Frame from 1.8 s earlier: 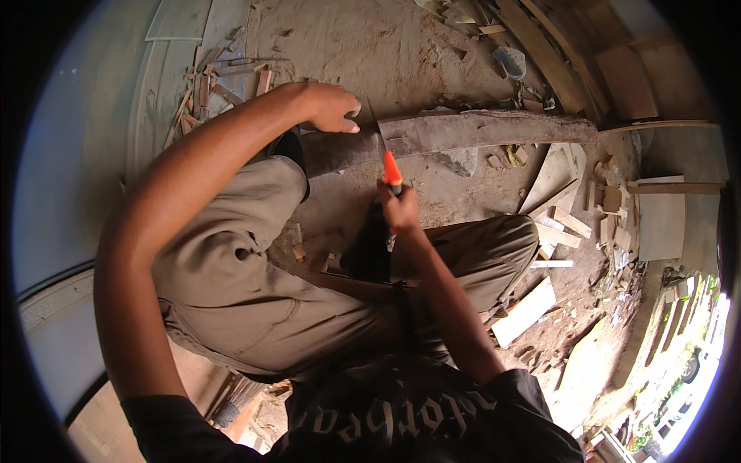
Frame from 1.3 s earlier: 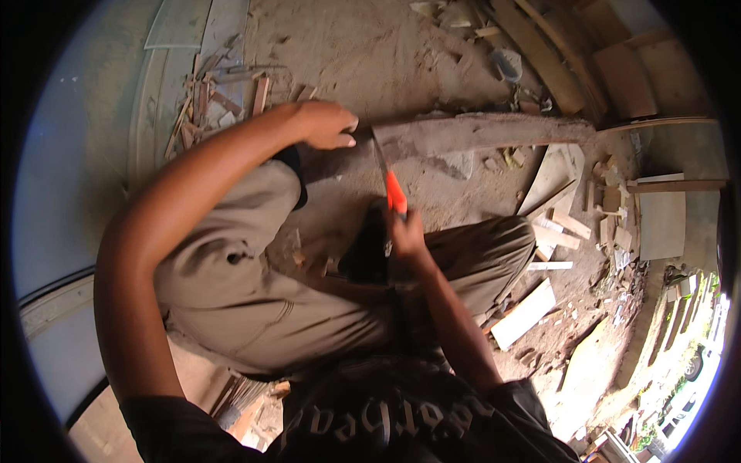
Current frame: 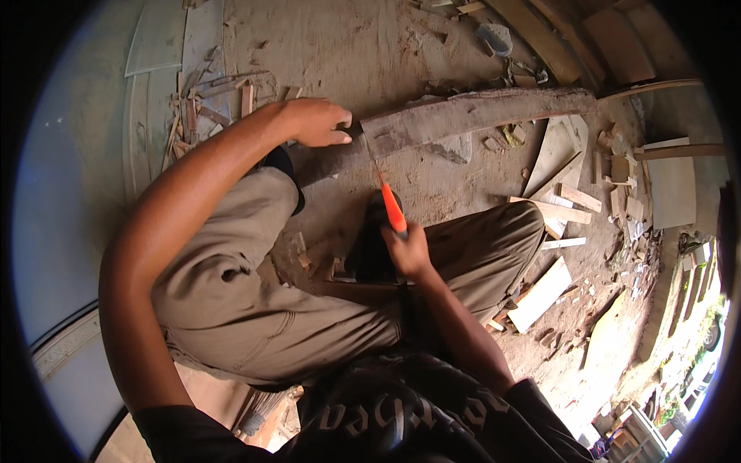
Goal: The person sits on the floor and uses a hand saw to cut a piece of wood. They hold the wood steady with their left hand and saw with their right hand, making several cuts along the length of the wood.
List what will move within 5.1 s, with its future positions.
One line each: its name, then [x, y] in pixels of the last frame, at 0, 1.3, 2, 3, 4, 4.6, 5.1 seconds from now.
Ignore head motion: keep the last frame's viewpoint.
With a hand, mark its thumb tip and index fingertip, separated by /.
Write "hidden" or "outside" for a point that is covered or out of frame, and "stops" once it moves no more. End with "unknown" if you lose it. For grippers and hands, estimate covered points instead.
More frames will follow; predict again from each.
hand saw with orange handle: [384, 186] [377, 165] [389, 171] [379, 154] [386, 195] [392, 173] [385, 149]
left hand: [344, 149]/[341, 132] [327, 132]/[323, 118] [329, 143]/[321, 130] [330, 151]/[326, 136] [334, 140]/[327, 129] [323, 141]/[318, 126] [336, 145]/[331, 129]
right hand: [384, 230]/[393, 239] [375, 211]/[384, 216] [390, 214]/[399, 230] [380, 200]/[387, 207] [387, 237]/[395, 241] [395, 212]/[401, 226] [388, 194]/[395, 204]

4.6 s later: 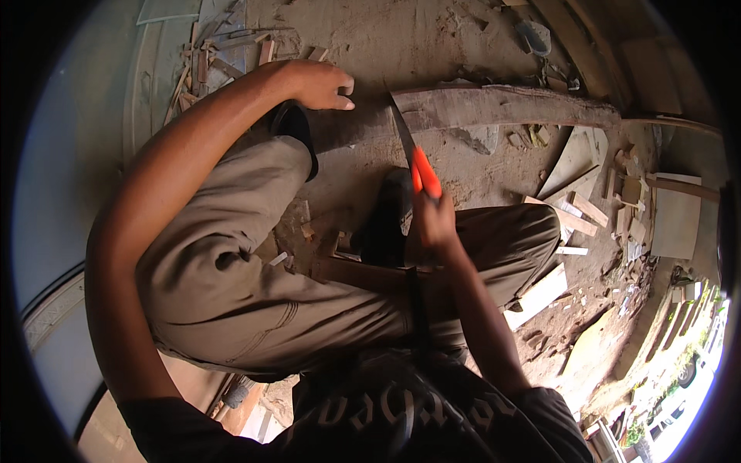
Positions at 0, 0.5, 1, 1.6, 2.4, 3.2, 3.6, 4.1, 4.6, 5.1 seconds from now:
hand saw with orange handle: [416, 153] [410, 126] [407, 126] [400, 187] [457, 165] [467, 172] [447, 164] [465, 172] [453, 173] [452, 176]
long weathered wooden plank: [437, 109] [437, 109] [437, 109] [437, 109] [437, 109] [441, 112] [434, 110] [446, 96] [429, 104] [437, 115]
left hand: [349, 108]/[344, 92] [363, 114]/[359, 97] [380, 123]/[371, 107] [365, 122]/[364, 107] [281, 97]/[275, 81] [377, 131]/[360, 93] [374, 126]/[361, 95] [377, 92]/[376, 77] [364, 112]/[372, 89] [366, 139]/[367, 106]
right hand: [414, 194]/[418, 209] [408, 174]/[413, 184] [404, 175]/[410, 192] [396, 235]/[405, 244] [436, 202]/[435, 204] [457, 202]/[456, 218] [419, 209]/[431, 213] [445, 199]/[445, 213] [427, 204]/[430, 223] [437, 203]/[440, 222]

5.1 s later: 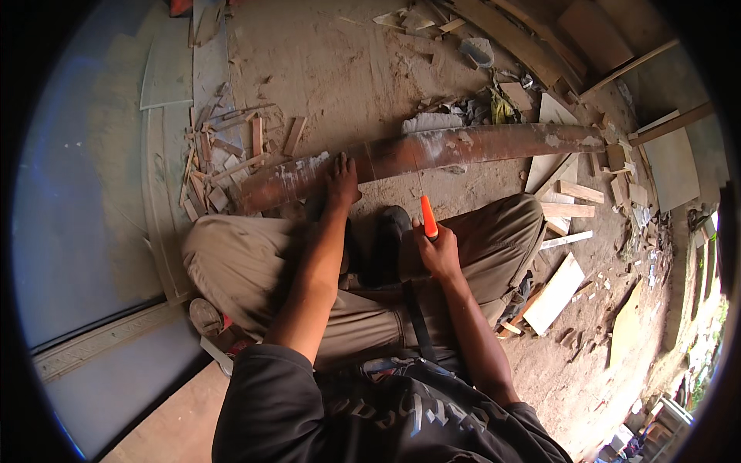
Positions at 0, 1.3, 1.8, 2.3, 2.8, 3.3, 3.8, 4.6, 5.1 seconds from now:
hand saw with orange handle: [424, 196] [428, 190] [430, 194] [407, 187] [385, 173] [390, 182] [383, 173] [393, 194] [396, 202]
long weathered wooden plank: [411, 152] [399, 140] [405, 147] [403, 139] [393, 146] stops
left hand: [356, 188]/[350, 159] [342, 167]/[339, 156] [352, 167]/[337, 158] [346, 151]/[327, 139] [351, 150]/[330, 144] [350, 146]/[331, 149] stops
right hand: [416, 222]/[425, 238] [433, 231]/[431, 243] [433, 233]/[432, 245] [415, 223]/[414, 230] [394, 205]/[399, 221] [391, 225]/[398, 240] [383, 209]/[390, 220] [394, 230]/[394, 232] [396, 245]/[400, 254]

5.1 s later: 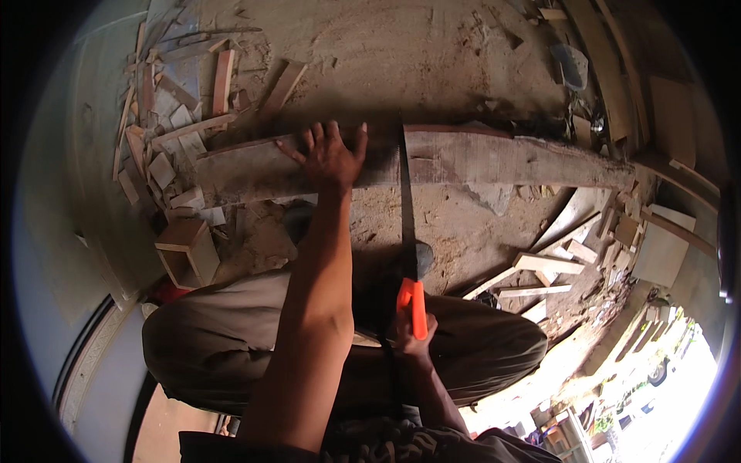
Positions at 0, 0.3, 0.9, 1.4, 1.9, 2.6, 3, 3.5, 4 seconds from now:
hand saw with orange handle: [409, 241] [408, 192] [411, 244] [404, 259] [401, 219] [412, 250] [410, 257] [410, 171] [402, 171]
right hand: [399, 306]/[401, 315] [399, 257]/[402, 269] [404, 321]/[413, 312] [402, 327]/[404, 334] [388, 286]/[391, 286] [409, 316]/[407, 321] [407, 321]/[405, 325] [403, 233]/[401, 246] [387, 251]/[391, 259]

